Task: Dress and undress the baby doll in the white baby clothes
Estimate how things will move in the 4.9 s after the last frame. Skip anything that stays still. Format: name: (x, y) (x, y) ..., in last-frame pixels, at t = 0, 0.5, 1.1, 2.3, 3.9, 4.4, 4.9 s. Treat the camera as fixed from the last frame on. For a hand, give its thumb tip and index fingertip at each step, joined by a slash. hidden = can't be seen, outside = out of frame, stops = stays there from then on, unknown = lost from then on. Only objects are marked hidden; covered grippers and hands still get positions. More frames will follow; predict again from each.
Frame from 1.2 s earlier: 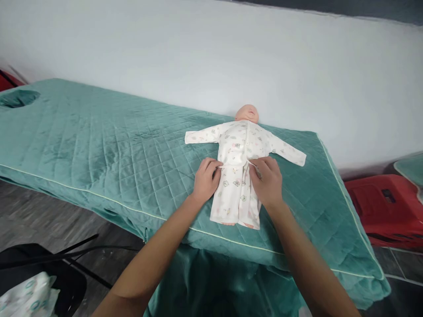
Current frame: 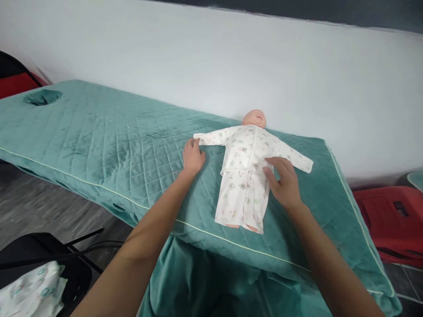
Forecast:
white garment with teal prints: (33, 293) (33, 293) (33, 293) (33, 293) hidden hidden (175, 197)
left hand: (201, 153)/(200, 140) (194, 142)/(194, 133) stops
right hand: (266, 169)/(264, 160) (296, 170)/(305, 164) (297, 170)/(305, 166) (296, 169)/(305, 165) (322, 188)/(328, 182) (325, 188)/(338, 181) (242, 268)/(244, 179)

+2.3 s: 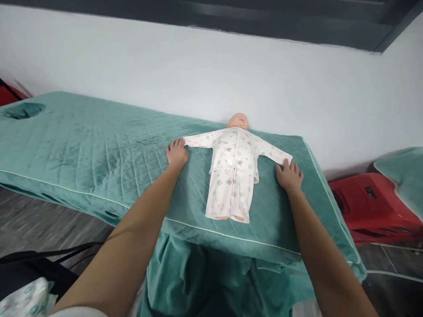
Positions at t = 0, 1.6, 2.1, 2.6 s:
white garment with teal prints: (28, 300) hidden hidden (166, 206)
right hand: (278, 164)/(286, 160) (300, 179)/(307, 174) (302, 178)/(313, 171) (219, 239)/(223, 173)

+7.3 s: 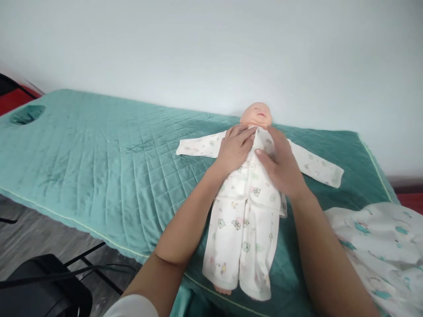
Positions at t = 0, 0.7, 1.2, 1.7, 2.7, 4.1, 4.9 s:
white buttoned baby shirt: (251, 168) (250, 167) (251, 168) (251, 167) (251, 168) (250, 169) (243, 172)
left hand: (252, 137)/(258, 130) (249, 137)/(260, 131) (252, 138)/(259, 137) (253, 148)/(257, 145) (252, 159)/(254, 163) (257, 173)/(259, 167) (251, 161)/(247, 162)
right hand: (257, 151)/(262, 128) (250, 146)/(252, 135) (259, 146)/(261, 138) (258, 164)/(256, 149) (257, 169)/(263, 149) (256, 165)/(264, 164) (276, 159)/(282, 147)

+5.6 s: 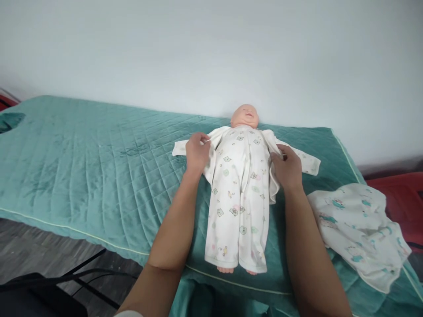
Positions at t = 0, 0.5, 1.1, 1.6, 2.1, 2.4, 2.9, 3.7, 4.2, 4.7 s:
baby doll: (242, 159) (242, 159) (242, 159) (242, 159) (243, 161) (244, 160) (253, 163) (245, 164) (245, 163) (241, 162)
white buttoned baby shirt: (213, 155) (213, 159) (211, 162) (208, 162) (208, 166) (209, 167) (213, 165) (210, 165) (279, 172) (277, 173)
left hand: (207, 143)/(210, 141) (219, 141)/(217, 133) (208, 137)/(209, 135) (199, 142)/(206, 134) (201, 140)/(204, 135) (199, 140)/(203, 136) (193, 147)/(200, 140) (198, 147)/(198, 136) (212, 146)/(217, 138) (275, 151)/(275, 151)
right hand: (274, 154)/(274, 146) (271, 150)/(273, 141) (271, 142)/(269, 137) (283, 141)/(280, 142) (210, 144)/(208, 140) (206, 144)/(206, 140) (220, 139)/(221, 136) (240, 130)/(233, 126) (284, 148)/(279, 139) (284, 147)/(281, 144)

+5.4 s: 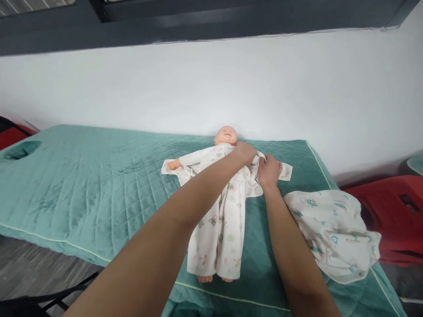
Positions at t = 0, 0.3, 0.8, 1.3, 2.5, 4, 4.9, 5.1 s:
baby doll: (224, 173) (223, 173) (219, 172) (212, 170) (227, 158) stops
white buttoned baby shirt: (254, 182) (255, 182) (254, 180) (250, 175) (262, 177) stops
white baby pants: (219, 222) (219, 222) (219, 222) (219, 222) (213, 213) (210, 210) (209, 214) (209, 215)
left hand: (246, 162)/(250, 158) (245, 164)/(250, 160) (248, 160)/(250, 156) (236, 154)/(241, 150) (192, 160)/(197, 165) (213, 156)/(215, 154) (214, 163)/(212, 165) (214, 162)/(210, 167)
right hand: (264, 159)/(260, 157) (266, 159)/(263, 158) (269, 158)/(268, 155) (271, 156)/(270, 156) (233, 158)/(237, 172) (223, 167)/(232, 148) (219, 170)/(224, 172) (216, 171)/(227, 176)

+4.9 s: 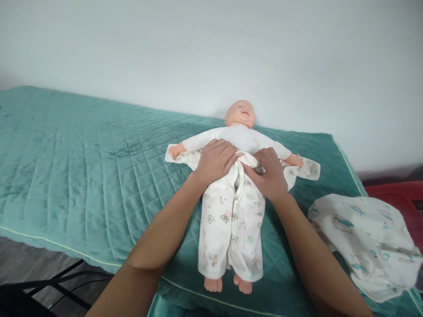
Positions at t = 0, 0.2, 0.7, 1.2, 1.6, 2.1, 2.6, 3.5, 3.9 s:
white baby pants: (233, 217) (233, 218) (234, 216) (232, 215) (234, 212) (234, 208) (235, 213) (234, 217) (236, 217)
left hand: (240, 154)/(233, 157) (240, 153)/(230, 159) (215, 161)/(206, 178) (224, 174)/(216, 172) (226, 169)/(219, 168) (224, 166)/(218, 166) (228, 195)/(218, 184) (229, 223)/(219, 209) (235, 203)/(224, 198)
right hand: (245, 164)/(252, 167) (242, 165)/(256, 172) (244, 166)/(261, 177) (248, 189)/(257, 199) (251, 181)/(261, 183) (246, 182)/(257, 180) (249, 188)/(262, 197) (247, 196)/(257, 202) (250, 206)/(260, 214)

